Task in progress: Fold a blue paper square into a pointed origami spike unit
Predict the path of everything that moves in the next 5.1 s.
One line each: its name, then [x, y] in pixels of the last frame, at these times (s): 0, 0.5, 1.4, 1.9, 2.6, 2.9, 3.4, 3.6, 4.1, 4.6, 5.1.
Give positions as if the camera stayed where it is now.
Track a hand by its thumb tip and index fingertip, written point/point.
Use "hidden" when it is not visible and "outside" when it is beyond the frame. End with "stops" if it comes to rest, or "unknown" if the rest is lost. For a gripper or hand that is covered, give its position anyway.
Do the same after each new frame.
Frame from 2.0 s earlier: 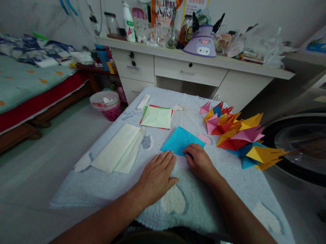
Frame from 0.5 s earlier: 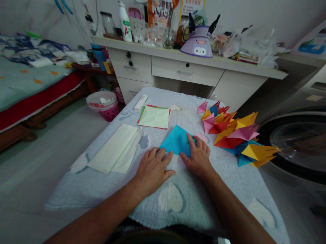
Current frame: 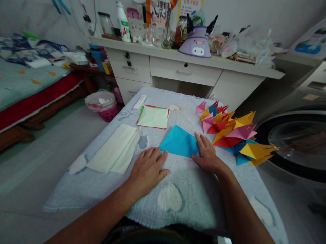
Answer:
left hand: [168, 170]/[168, 154] [165, 169]/[164, 155] [180, 154]/[184, 153] [165, 156]/[170, 159] [162, 155]/[165, 156] [160, 153]/[166, 149] [160, 152]/[163, 154] [159, 153]/[162, 155] [160, 151]/[160, 152] [160, 150]/[158, 152] [174, 165]/[179, 160]
right hand: [193, 155]/[195, 134] [198, 155]/[197, 133] [186, 158]/[185, 150] [195, 150]/[189, 141] [191, 157]/[181, 153] [189, 160]/[178, 155] [184, 159]/[179, 159] [184, 157]/[182, 156] [183, 152]/[187, 156] stops

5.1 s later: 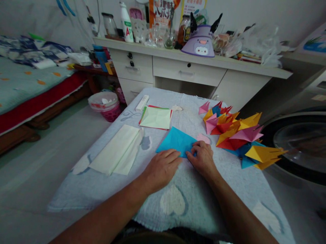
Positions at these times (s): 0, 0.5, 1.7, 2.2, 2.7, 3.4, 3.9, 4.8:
left hand: [177, 166]/[182, 162] [179, 171]/[182, 160] [180, 170]/[183, 159] [180, 171]/[183, 159] [180, 171]/[182, 158] [178, 173]/[181, 160] [173, 176]/[176, 162] [180, 173]/[178, 159]
right hand: [187, 151]/[191, 155] [189, 150]/[191, 155] [197, 146]/[198, 140] [190, 156]/[179, 152] [188, 156]/[178, 153] [187, 155]/[179, 152] [186, 155]/[178, 153] [179, 152]/[183, 141]

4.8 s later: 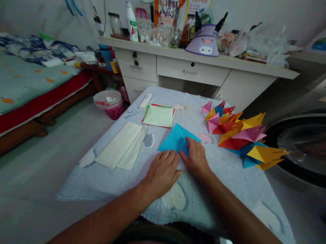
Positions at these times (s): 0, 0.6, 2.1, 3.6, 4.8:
left hand: [181, 171]/[180, 157] [181, 170]/[181, 156] [177, 168]/[180, 159] [164, 152]/[169, 154] [161, 155]/[165, 155]
right hand: [180, 150]/[185, 139] [183, 151]/[190, 132] [199, 144]/[204, 130] [203, 147]/[198, 134] [191, 159]/[183, 158]

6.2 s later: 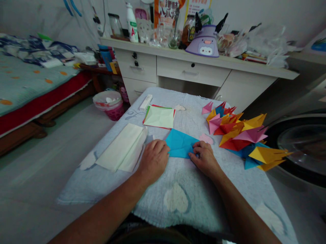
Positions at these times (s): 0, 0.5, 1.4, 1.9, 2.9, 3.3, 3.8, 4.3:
left hand: [168, 154]/[168, 154] [179, 171]/[184, 163] [180, 173]/[184, 160] [180, 172]/[184, 159] [183, 176]/[185, 159] stops
right hand: [190, 153]/[193, 157] [189, 152]/[192, 156] [189, 151]/[192, 156] [189, 151]/[192, 156] [189, 151]/[195, 142] [189, 153]/[198, 134] [197, 156]/[201, 135] [189, 154]/[180, 152]

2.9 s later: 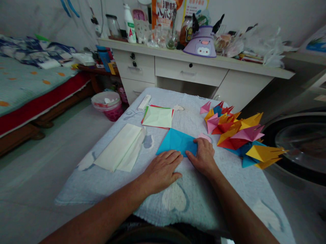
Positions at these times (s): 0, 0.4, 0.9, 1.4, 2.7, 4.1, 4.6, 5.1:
left hand: [181, 175]/[184, 158] [181, 175]/[184, 158] [181, 175]/[184, 159] [181, 175]/[184, 158] [163, 179]/[165, 161] [157, 154]/[158, 156] [155, 153]/[157, 157] [157, 153]/[159, 152]
right hand: [187, 150]/[193, 141] [187, 152]/[196, 134] [195, 155]/[199, 134] [187, 153]/[178, 152] [186, 155]/[178, 152] [188, 149]/[190, 151] stops

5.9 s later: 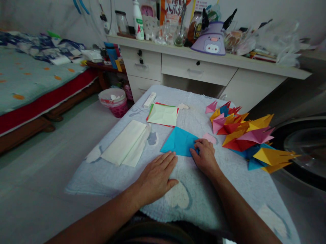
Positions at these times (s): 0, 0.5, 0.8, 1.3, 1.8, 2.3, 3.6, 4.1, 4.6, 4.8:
left hand: [176, 181]/[179, 160] [170, 182]/[174, 159] [166, 183]/[172, 159] [172, 173]/[175, 165] [180, 181]/[176, 158] [185, 176]/[183, 157] [179, 176]/[179, 156] [178, 176]/[180, 158] [178, 172]/[181, 159] [182, 159]/[188, 143]
right hand: [191, 148]/[193, 151] [191, 149]/[193, 151] [191, 149]/[193, 151] [191, 149]/[193, 151] [191, 149]/[193, 151] [191, 149]/[193, 151] [182, 151]/[189, 136] [194, 154]/[201, 133] [204, 149]/[208, 130] [205, 146]/[205, 133]

